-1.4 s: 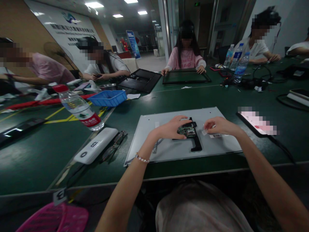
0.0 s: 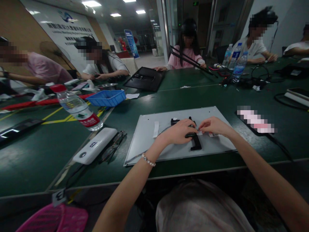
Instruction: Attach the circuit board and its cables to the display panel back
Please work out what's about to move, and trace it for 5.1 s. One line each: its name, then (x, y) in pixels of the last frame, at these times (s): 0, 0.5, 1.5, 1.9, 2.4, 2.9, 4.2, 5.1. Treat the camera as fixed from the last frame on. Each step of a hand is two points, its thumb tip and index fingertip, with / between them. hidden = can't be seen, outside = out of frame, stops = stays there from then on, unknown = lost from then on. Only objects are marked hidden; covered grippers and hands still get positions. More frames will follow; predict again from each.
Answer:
left hand: (191, 138)/(199, 135) (191, 137)/(199, 136) (175, 116)/(179, 114) (175, 121)/(176, 119) (174, 119)/(176, 120) (175, 117)/(176, 118) (174, 139)/(177, 121) (175, 140)/(177, 119)
right hand: (201, 131)/(200, 131) (202, 133)/(199, 134) (204, 125)/(202, 127) (204, 125)/(201, 126) (202, 129)/(199, 129) (201, 131)/(200, 131) (182, 116)/(181, 115) (179, 116)/(177, 118)

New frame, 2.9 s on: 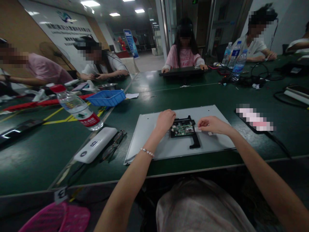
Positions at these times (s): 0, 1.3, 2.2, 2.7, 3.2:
left hand: (174, 116)/(175, 117) (173, 138)/(176, 120) stops
right hand: (200, 129)/(199, 129) (181, 115)/(181, 114) (178, 115)/(177, 117) (176, 117)/(176, 119) (176, 119)/(174, 121)

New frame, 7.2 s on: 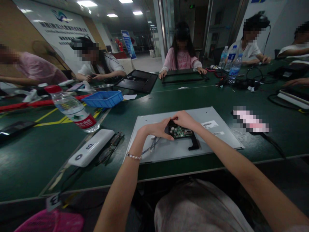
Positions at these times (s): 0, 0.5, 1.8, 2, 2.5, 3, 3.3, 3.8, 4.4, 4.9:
left hand: (173, 140)/(175, 117) (172, 140)/(175, 117) (173, 140)/(174, 118) (173, 139)/(172, 117) (181, 130)/(185, 118) (189, 135)/(197, 131) (189, 132)/(196, 128) (191, 136)/(197, 134) stops
right hand: (175, 121)/(172, 123) (176, 117)/(173, 118) (177, 120)/(172, 120) (182, 115)/(177, 114) (205, 129)/(201, 127) (203, 128)/(201, 127) (200, 129)/(198, 128) (199, 131)/(197, 131) (199, 132)/(196, 134) (202, 128)/(199, 129)

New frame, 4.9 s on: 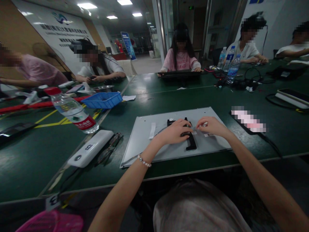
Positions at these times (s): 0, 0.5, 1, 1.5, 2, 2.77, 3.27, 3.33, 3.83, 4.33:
thin cable with small white connector: (195, 133) (194, 133) (194, 131) (199, 127) (200, 129) (200, 128) (200, 130) (200, 130) hidden hidden
left hand: (189, 137)/(195, 134) (174, 117)/(177, 115) (172, 119)/(172, 115) (172, 120)/(172, 117) (170, 119)/(171, 118) (176, 113)/(176, 113) unknown
right hand: (199, 128)/(197, 130) (200, 123)/(197, 124) (195, 134)/(192, 129) (200, 127)/(199, 127) (201, 125)/(199, 125) (202, 123)/(200, 124) (191, 118)/(188, 116) (187, 118)/(185, 116) (179, 117)/(180, 119) (179, 116)/(181, 118)

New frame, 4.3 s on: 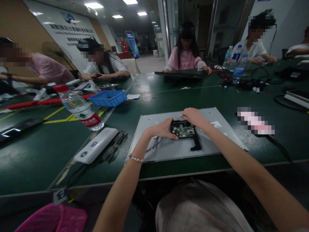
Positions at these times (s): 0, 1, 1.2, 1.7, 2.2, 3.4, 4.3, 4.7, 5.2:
left hand: (177, 139)/(178, 119) (178, 139)/(179, 119) (178, 140)/(179, 118) (178, 139)/(179, 118) (178, 139)/(178, 118) (189, 139)/(196, 126) (190, 138)/(198, 132) stops
right hand: (183, 115)/(185, 118) (178, 118)/(177, 121) (177, 118)/(178, 120) (177, 120)/(175, 121) (178, 121)/(176, 123) (205, 131)/(204, 128) (200, 132)/(195, 127) (200, 133)/(194, 125) (199, 133)/(196, 130)

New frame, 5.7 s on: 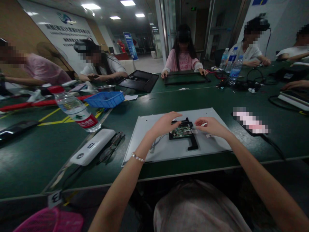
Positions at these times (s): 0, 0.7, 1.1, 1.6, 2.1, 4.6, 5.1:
left hand: (180, 123)/(184, 117) (171, 119)/(174, 121) (173, 118)/(175, 117) (171, 118)/(173, 119) (173, 111)/(176, 111) (175, 137)/(175, 122) (175, 137)/(175, 121)
right hand: (198, 128)/(195, 126) (199, 127)/(195, 126) (199, 127)/(195, 126) (199, 127)/(195, 127) (193, 119)/(189, 115) (174, 117)/(174, 119) (174, 122)/(173, 124)

